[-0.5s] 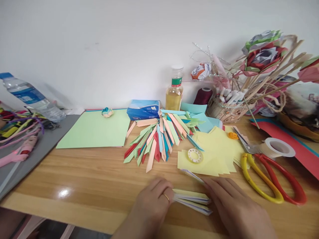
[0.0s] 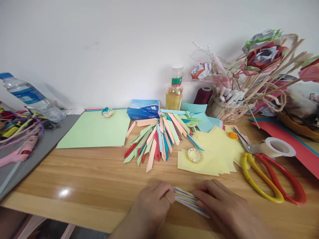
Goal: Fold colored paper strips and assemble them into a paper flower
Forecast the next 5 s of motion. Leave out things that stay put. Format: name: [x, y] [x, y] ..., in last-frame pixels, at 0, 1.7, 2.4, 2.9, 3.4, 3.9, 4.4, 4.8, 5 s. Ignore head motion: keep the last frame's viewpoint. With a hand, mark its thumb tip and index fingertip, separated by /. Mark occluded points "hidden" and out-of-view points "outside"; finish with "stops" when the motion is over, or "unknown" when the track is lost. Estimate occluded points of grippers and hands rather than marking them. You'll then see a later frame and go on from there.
bundle of folded green paper strips: [185, 199] [192, 209] [195, 169] [189, 149] [188, 151] [190, 156] [191, 159] [193, 160] [195, 160]
left hand: [169, 191]/[172, 199] [195, 188]/[203, 209] [208, 142]/[205, 158] [196, 125]/[202, 138] [203, 136]/[195, 149] [208, 143]/[196, 158] [210, 150]/[200, 160] [201, 179]/[201, 165] [206, 182]/[204, 165]
right hand: [202, 200]/[196, 204] [196, 203]/[179, 211] [192, 200]/[195, 128] [185, 177]/[199, 111] [198, 135]/[189, 127] [195, 137]/[193, 137] [198, 142]/[190, 130] [204, 160]/[189, 161] [205, 158]/[192, 159]

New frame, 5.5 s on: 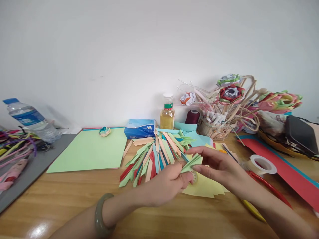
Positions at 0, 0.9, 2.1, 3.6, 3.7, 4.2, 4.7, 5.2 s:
bundle of folded green paper strips: [189, 166] [185, 179] [190, 168] [190, 176] [191, 177] [190, 176] [188, 170] [188, 167]
left hand: [196, 173]/[196, 177] [192, 168]/[196, 193] [193, 174]/[192, 180] [197, 172]/[205, 184] [198, 174]/[204, 185] [199, 173]/[195, 184] [196, 172]/[188, 184] [195, 170]/[191, 180]
right hand: [192, 165]/[184, 158] [191, 165]/[188, 166] [184, 163]/[189, 165] [191, 170]/[192, 180] [191, 170]/[193, 181] [190, 171]/[191, 182] [188, 170]/[178, 163] [244, 135]/[241, 139]

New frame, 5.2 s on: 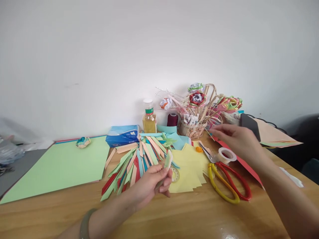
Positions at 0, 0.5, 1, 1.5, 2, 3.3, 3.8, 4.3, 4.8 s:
bundle of folded green paper strips: [166, 166] [164, 163] [162, 162] [163, 162] [163, 164] [160, 161] [169, 160] [173, 161] [174, 160]
red and yellow scissors: [223, 175] [223, 175] [223, 175] [223, 175] [221, 176] [208, 193] stops
white spool of thin wire: [227, 155] [227, 155] [226, 157] [223, 156] [219, 154] stops
left hand: [172, 167]/[170, 177] [169, 163]/[168, 173] [168, 161]/[167, 171] [169, 163]/[168, 173] [168, 164]/[168, 173] [166, 159]/[165, 168] [176, 159]/[175, 170] [177, 163]/[172, 167] [175, 159]/[173, 168]
right hand: [209, 132]/[208, 135] [228, 131]/[226, 134] [219, 148]/[222, 146] unknown

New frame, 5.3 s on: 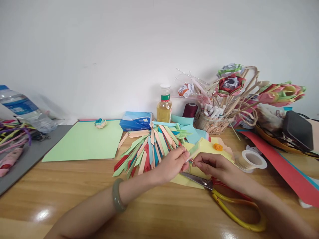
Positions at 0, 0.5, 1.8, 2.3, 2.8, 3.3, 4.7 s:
bundle of folded green paper strips: [186, 158] [203, 173] [193, 155] [201, 162] [205, 174] [200, 166] [198, 166]
left hand: [190, 153]/[186, 162] [201, 171]/[194, 174] [194, 147]/[191, 153] [203, 154]/[193, 158] [202, 169]/[198, 172] [201, 157]/[196, 162] [194, 165]/[196, 166]
right hand: [193, 163]/[193, 171] [201, 166]/[205, 174] [204, 165]/[196, 166] [205, 168]/[202, 176] [205, 166]/[208, 175] [204, 167]/[202, 167] [207, 160]/[203, 154]

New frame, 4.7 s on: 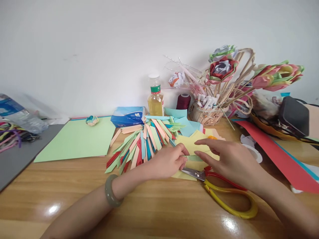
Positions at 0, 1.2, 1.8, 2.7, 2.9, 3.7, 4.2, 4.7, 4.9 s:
bundle of folded green paper strips: [189, 158] [187, 150] [192, 153] [187, 148] [187, 149] [187, 167] [191, 175] stops
left hand: [185, 157]/[188, 158] [191, 151]/[188, 148] [195, 153]/[194, 152] [189, 150]/[187, 147] [187, 150]/[186, 147] [188, 160]/[189, 160] [186, 164]/[188, 165] [187, 160]/[184, 160] [185, 155]/[182, 155]
right hand: [199, 152]/[196, 145] [183, 159]/[181, 163] [185, 163]/[181, 168] [203, 161]/[203, 170] [204, 160]/[203, 169] [196, 156]/[189, 161] [197, 164]/[192, 170] [199, 164]/[193, 171] [200, 165]/[194, 173]

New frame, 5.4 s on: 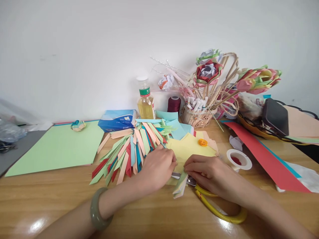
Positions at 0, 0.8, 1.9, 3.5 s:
left hand: [174, 161]/[173, 165] [182, 161]/[181, 164] [189, 178]/[189, 175] [190, 179]/[188, 177]
right hand: [190, 169]/[185, 178] [190, 170]/[187, 178] [200, 162]/[183, 155] unknown

